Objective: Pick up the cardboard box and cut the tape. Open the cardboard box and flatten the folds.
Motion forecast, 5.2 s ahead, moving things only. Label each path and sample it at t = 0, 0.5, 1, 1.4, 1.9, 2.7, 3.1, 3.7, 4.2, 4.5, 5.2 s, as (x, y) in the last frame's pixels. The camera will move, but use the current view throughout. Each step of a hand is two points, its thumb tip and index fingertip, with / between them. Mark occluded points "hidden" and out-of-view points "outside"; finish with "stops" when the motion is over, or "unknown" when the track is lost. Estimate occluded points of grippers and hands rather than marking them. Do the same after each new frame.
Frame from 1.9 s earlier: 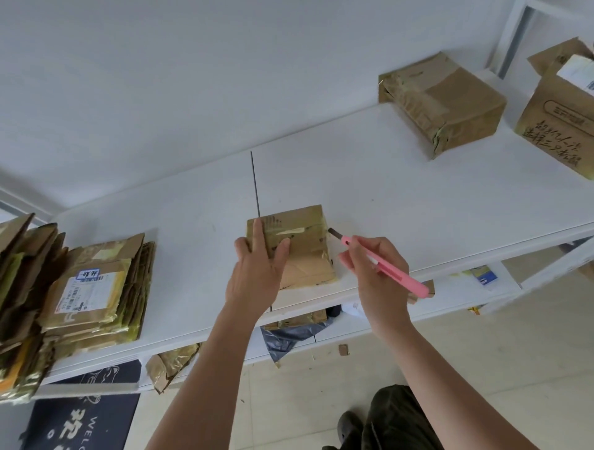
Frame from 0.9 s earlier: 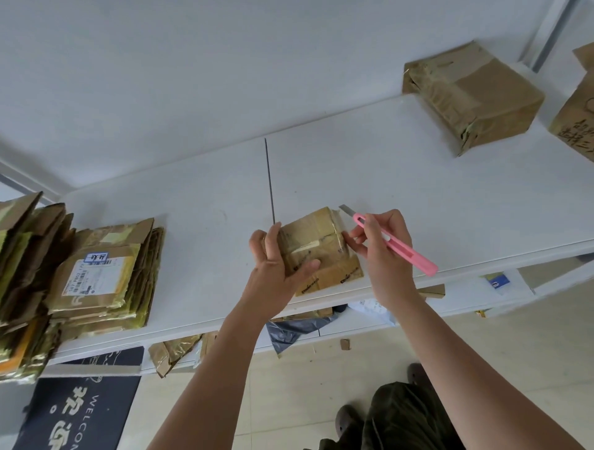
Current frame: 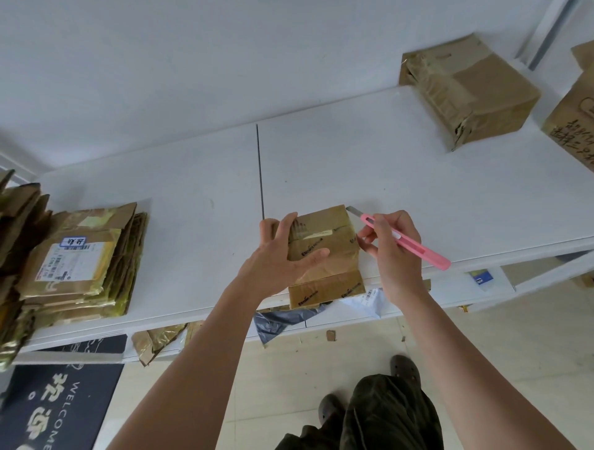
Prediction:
small taped cardboard box: (322, 252) (323, 251) (323, 252) (312, 245) (284, 254) (263, 266) (273, 266) (280, 263) (267, 272) (267, 273) (235, 222)
pink utility knife: (402, 239) (411, 242) (423, 272) (426, 239) (389, 231) stops
left hand: (330, 250)/(298, 213) (331, 252)/(299, 214) (330, 251)/(298, 216) (321, 235)/(269, 230) (269, 238)/(250, 262) (258, 250)/(254, 260) (256, 252)/(249, 261) (267, 254)/(256, 247) (231, 257)/(243, 269) (229, 258)/(241, 267) (232, 215)/(192, 215)
right hand: (376, 219)/(374, 225) (379, 224)/(383, 234) (381, 254)/(388, 265) (413, 215)/(408, 217) (294, 232)/(299, 203) (261, 239)/(285, 213) (305, 247)/(315, 222) (282, 248)/(291, 210) (288, 251)/(289, 204) (274, 226)/(282, 216) (289, 200)/(285, 213)

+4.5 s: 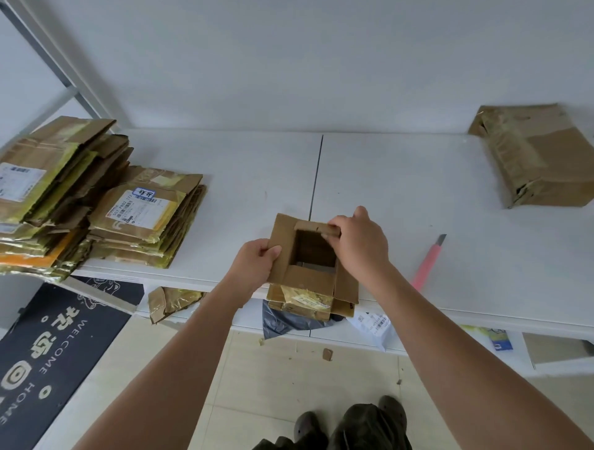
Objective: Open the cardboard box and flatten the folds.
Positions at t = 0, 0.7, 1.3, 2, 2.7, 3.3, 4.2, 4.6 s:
small taped cardboard box: (312, 267) (304, 213) (285, 243) (274, 264) (276, 263) (109, 201) (136, 211) (141, 179)
left hand: (276, 245)/(283, 257) (293, 208)/(257, 198) (238, 256)/(254, 251) (256, 281)/(252, 284) (255, 260)/(258, 275) (118, 217)/(104, 226) (150, 234)/(135, 218) (247, 219)/(256, 207)
right hand: (324, 229)/(332, 222) (351, 209)/(344, 219) (354, 264)/(327, 242) (292, 259)/(304, 248) (282, 263)/(287, 239) (164, 178)/(163, 163) (168, 204)/(165, 186) (328, 196)/(324, 169)

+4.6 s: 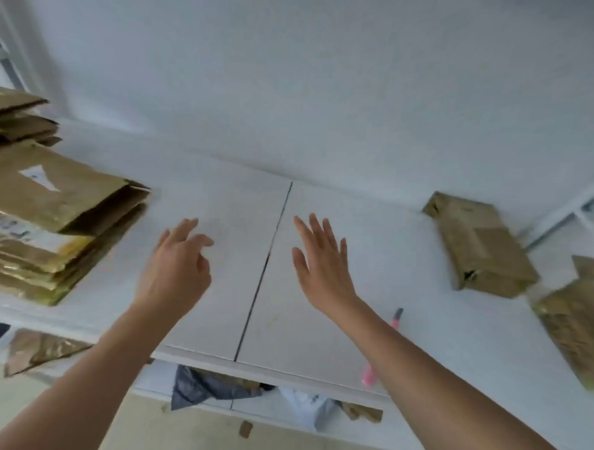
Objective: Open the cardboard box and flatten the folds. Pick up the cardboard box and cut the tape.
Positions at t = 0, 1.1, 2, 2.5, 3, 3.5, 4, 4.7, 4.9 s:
pink utility knife: (382, 349) (382, 349) (382, 349) (381, 338) (319, 262) (321, 273) (310, 278) (354, 368) (389, 431)
printed cardboard box with barcode label: (568, 325) outside (291, 339) (302, 327) (293, 327) (286, 327) (287, 328) (291, 333) (295, 333)
left hand: (193, 258)/(209, 244) (487, 344)/(476, 322) (262, 286)/(238, 297) (276, 288)/(256, 293) (276, 286)/(258, 291) (266, 295)/(254, 302) (264, 291)/(251, 304) (265, 290)/(252, 305) (264, 289)/(245, 299)
right hand: (297, 248)/(297, 217) outside (325, 327)/(325, 339) (395, 340)/(393, 333) (289, 244)/(287, 247) (287, 256)/(293, 261) (282, 259)/(286, 264) (304, 341)/(316, 354) (326, 376)/(333, 391)

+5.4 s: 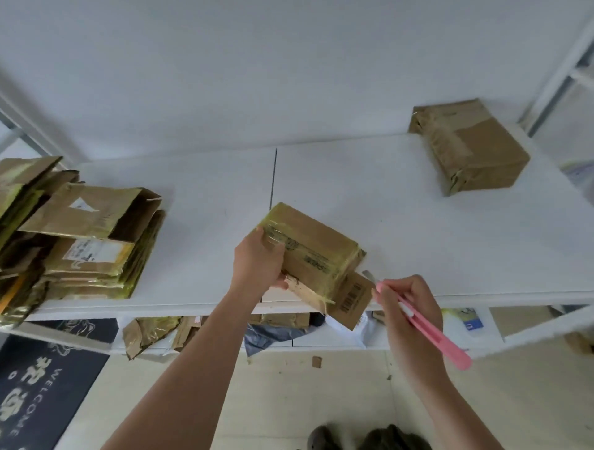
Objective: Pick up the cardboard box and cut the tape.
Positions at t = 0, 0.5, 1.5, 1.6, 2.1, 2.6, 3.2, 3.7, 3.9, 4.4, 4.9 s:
pink utility knife: (420, 324) (431, 291) (415, 282) (411, 283) (402, 321) (408, 308) (469, 338) (452, 330) (439, 317) (443, 269) (436, 290)
printed cardboard box with barcode label: (309, 258) (317, 259) (319, 248) (318, 248) (318, 249) (320, 249) (323, 259) (331, 257) (332, 263) (325, 260) (329, 263)
left hand: (275, 241)/(271, 234) (303, 238)/(315, 208) (335, 268)/(329, 210) (333, 267)/(329, 210) (334, 265)/(330, 208) (336, 263)/(330, 208) (358, 247)/(299, 216) (343, 218)/(302, 232) (319, 224)/(289, 220) (349, 282)/(337, 224) (353, 276)/(339, 224)
right hand: (381, 287)/(384, 293) (400, 267)/(397, 266) (390, 251)/(387, 254) (387, 253)/(384, 257) (374, 286)/(370, 289) (378, 271)/(376, 274) (426, 290)/(423, 298) (421, 288)/(418, 296) (412, 272)/(410, 280) (411, 239)/(410, 240) (405, 258)/(404, 260)

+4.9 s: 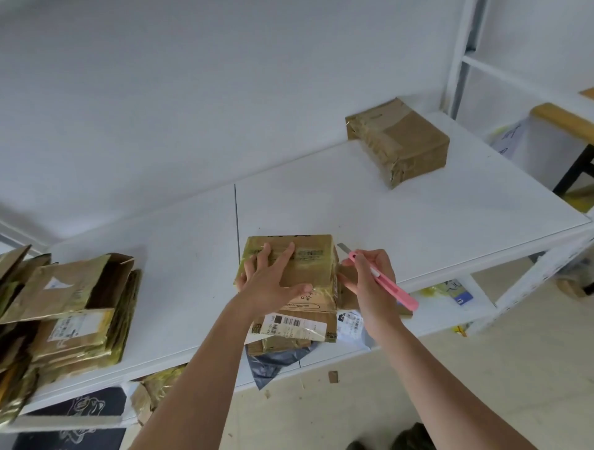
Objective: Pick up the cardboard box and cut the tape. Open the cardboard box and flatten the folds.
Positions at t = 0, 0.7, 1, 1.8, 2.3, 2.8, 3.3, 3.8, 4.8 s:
pink utility knife: (381, 278) (382, 293) (383, 316) (390, 251) stops
printed cardboard box with barcode label: (291, 279) (290, 279) (289, 279) (295, 279) (285, 294) (283, 294) (285, 293) (262, 292) (289, 287)
left hand: (313, 285)/(293, 241) (311, 284)/(293, 243) (311, 286)/(294, 243) (316, 279)/(296, 245) (271, 282)/(212, 273) (276, 284)/(261, 289) (276, 286)/(263, 288) (261, 260)/(254, 247) (272, 274)/(262, 274)
right hand: (354, 256)/(353, 258) (349, 270)/(350, 275) (350, 289)/(349, 292) (401, 239)/(393, 216) (288, 267)/(281, 248) (280, 269)/(286, 246) (281, 262)/(284, 252) (293, 261)/(301, 276) (278, 267)/(279, 245)

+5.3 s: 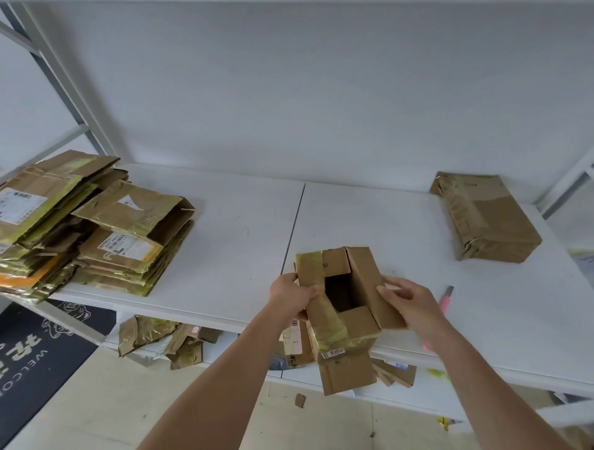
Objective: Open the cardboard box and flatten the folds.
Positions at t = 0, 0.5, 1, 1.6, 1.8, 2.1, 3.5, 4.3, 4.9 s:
printed cardboard box with barcode label: (342, 305) (334, 307) (331, 306) (318, 300) (320, 305) (326, 304) (306, 318) (311, 320) (145, 259)
left hand: (321, 287)/(307, 279) (320, 282)/(308, 284) (310, 291)/(314, 292) (294, 279)/(274, 251) (294, 280)/(281, 263) (291, 283)/(278, 265) (255, 320)/(258, 333) (254, 319)/(252, 331) (86, 328)/(106, 322)
right hand: (377, 288)/(377, 280) (364, 300)/(367, 286) (368, 300)/(369, 287) (353, 284)/(347, 263) (353, 289)/(354, 271) (382, 310)/(382, 297) (350, 367)/(313, 346) (302, 317)/(313, 292) (192, 270)/(193, 238)

